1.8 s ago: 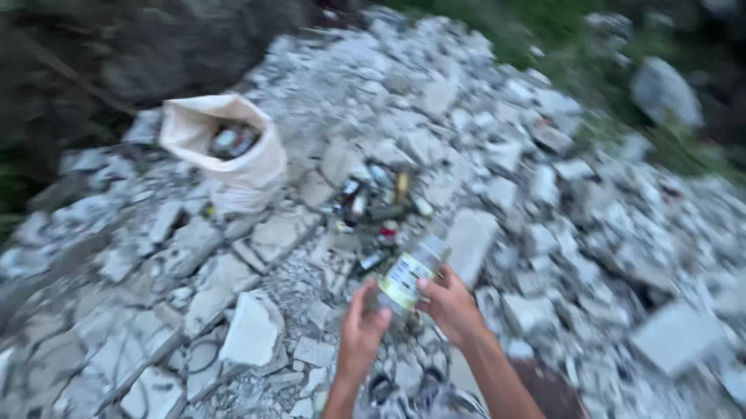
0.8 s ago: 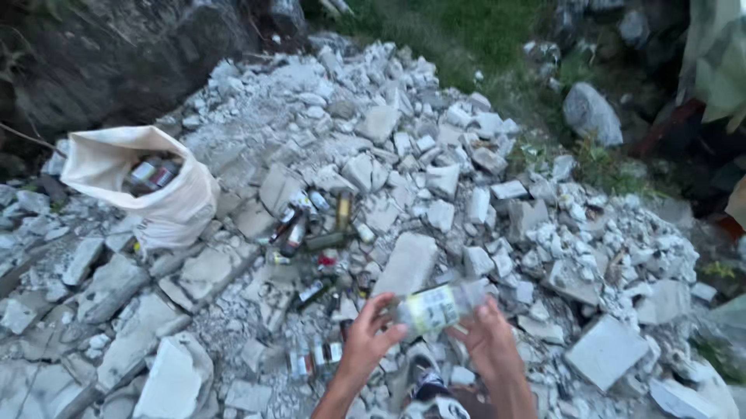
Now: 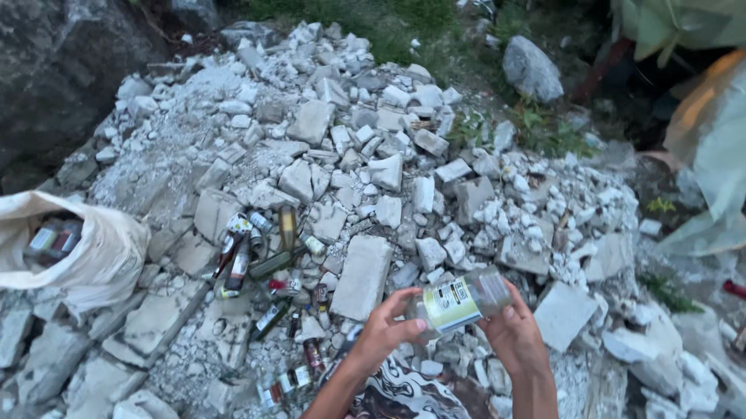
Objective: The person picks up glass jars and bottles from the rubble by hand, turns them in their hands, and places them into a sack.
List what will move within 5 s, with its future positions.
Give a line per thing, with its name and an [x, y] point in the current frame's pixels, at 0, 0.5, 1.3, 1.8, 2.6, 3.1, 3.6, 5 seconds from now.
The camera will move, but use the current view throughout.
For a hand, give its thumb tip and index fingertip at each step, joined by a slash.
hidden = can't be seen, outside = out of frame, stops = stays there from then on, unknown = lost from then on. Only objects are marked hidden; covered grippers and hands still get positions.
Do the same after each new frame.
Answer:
clear glass jar with yellow-white label: [459, 301] [408, 198] [327, 46] outside outside outside outside [72, 16]
left hand: [421, 321]/[422, 290] [372, 206]/[380, 195] [285, 61]/[289, 58] outside outside outside outside [38, 5]/[7, 19]
right hand: [508, 305]/[498, 277] [452, 194]/[445, 176] [361, 34]/[357, 21] outside outside outside outside [89, 20]/[70, 16]

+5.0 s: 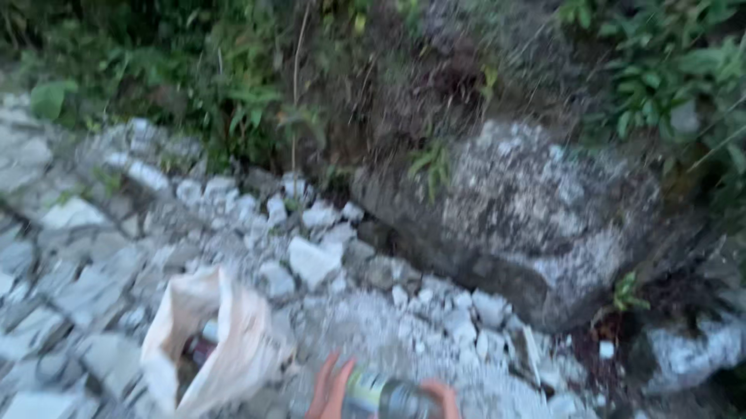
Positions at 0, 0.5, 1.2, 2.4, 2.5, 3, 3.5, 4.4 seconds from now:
clear glass jar with yellow-white label: [388, 398] [394, 316] [381, 247] [262, 237] [259, 237] [251, 226] [183, 220] [203, 330]
left hand: [369, 376]/[345, 338] [341, 330]/[307, 313] [377, 272]/[350, 241] [296, 243]/[265, 260] [296, 241]/[268, 260] [280, 234]/[251, 258] [211, 239]/[172, 253] [217, 336]/[212, 355]
right hand: [402, 408]/[420, 364] [413, 321]/[411, 287] [402, 268]/[393, 233] [255, 213]/[230, 220] [253, 216]/[229, 224] [256, 200]/[234, 212] [203, 204]/[187, 211] [186, 322]/[192, 324]

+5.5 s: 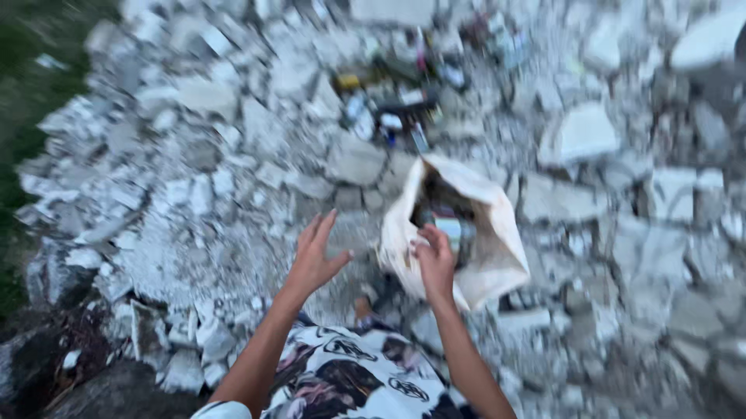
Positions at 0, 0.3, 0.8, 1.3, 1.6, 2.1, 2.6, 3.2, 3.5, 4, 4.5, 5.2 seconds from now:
left hand: [350, 258]/[333, 214] [302, 246]/[267, 204] [189, 279]/[137, 254] [57, 318]/[14, 295] [53, 311]/[45, 292] [65, 244]/[67, 223] [35, 215]/[40, 192] outside outside [28, 11]/outside outside outside
right hand: [425, 246]/[431, 231] [405, 243]/[402, 233] [338, 222]/[335, 220] [292, 225]/[290, 216] [281, 249]/[282, 241] [305, 237]/[306, 227] [259, 156]/[257, 147] [196, 118]/[197, 103] [207, 122]/[209, 108] [199, 24]/[201, 8] outside outside

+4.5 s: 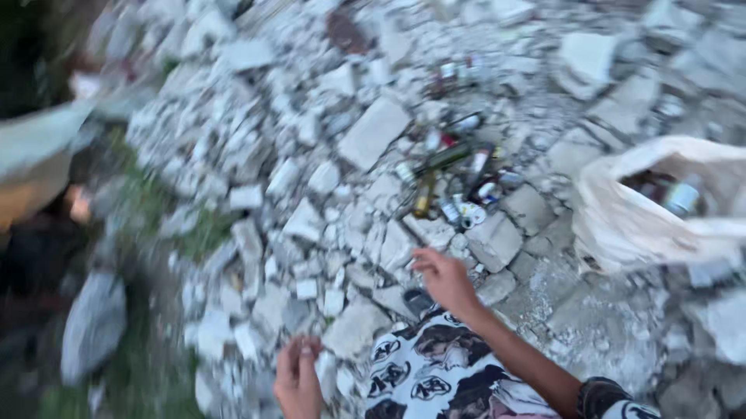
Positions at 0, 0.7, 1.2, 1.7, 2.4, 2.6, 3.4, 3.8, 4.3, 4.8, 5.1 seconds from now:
left hand: [306, 347]/[304, 334] [377, 344]/[402, 323] [205, 145]/[187, 99] outside outside outside outside outside outside outside outside
right hand: [426, 267]/[414, 251] [403, 203]/[410, 181] [405, 205]/[436, 188] [408, 58]/[426, 44] [399, 93]/[422, 85] [377, 87]/[399, 81] [443, 42]/[460, 45] [453, 32]/[474, 33] outside outside outside

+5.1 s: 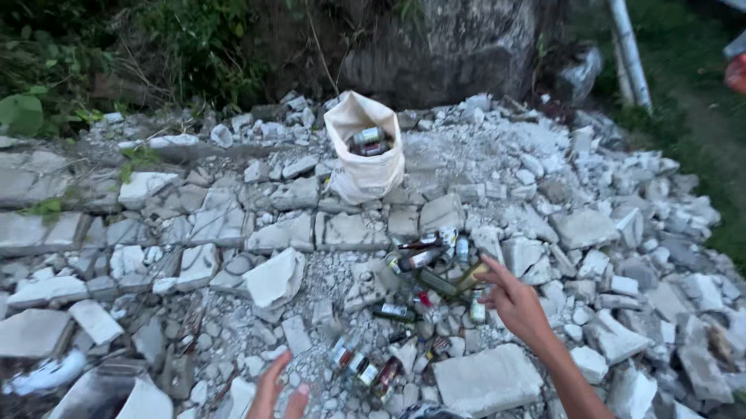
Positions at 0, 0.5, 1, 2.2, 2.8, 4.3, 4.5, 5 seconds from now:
glass jar with reddish-brown label: [387, 375] [387, 375] [387, 375] [387, 375] [387, 375] [390, 374] [421, 410] outside
left hand: [303, 387]/[285, 357] [286, 364]/[266, 330] [261, 304]/[253, 248] [290, 321]/[314, 266] [323, 331]/[337, 300] [376, 382]/[387, 329] [405, 394]/[417, 362] outside
right hand: [498, 292]/[487, 259] [454, 288]/[453, 255] [366, 295]/[396, 253] [382, 369]/[425, 349] [393, 359]/[415, 342] outside/[406, 383] outside outside

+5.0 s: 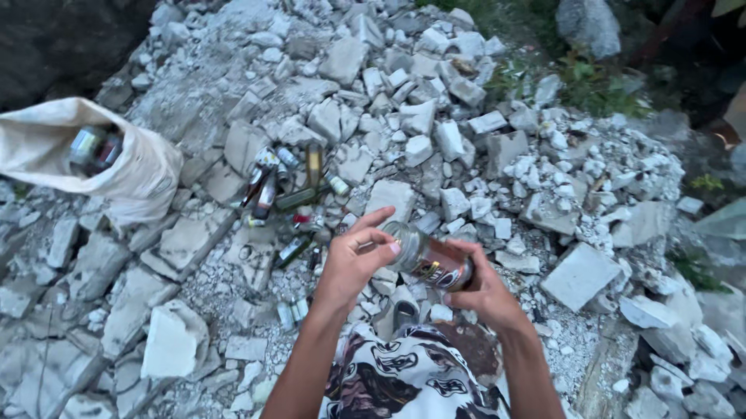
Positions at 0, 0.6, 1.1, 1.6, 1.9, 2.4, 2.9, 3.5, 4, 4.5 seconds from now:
glass jar with reddish-brown label: [429, 258] [462, 183] [437, 66] [399, 21] outside outside outside outside outside outside
left hand: [395, 246]/[396, 247] [423, 160]/[420, 154] [395, 36]/[392, 28] outside outside outside outside outside outside outside
right hand: [446, 302]/[449, 243] [471, 229]/[499, 178] [450, 114]/[471, 69] [410, 42]/outside [395, 12]/outside outside outside outside outside outside

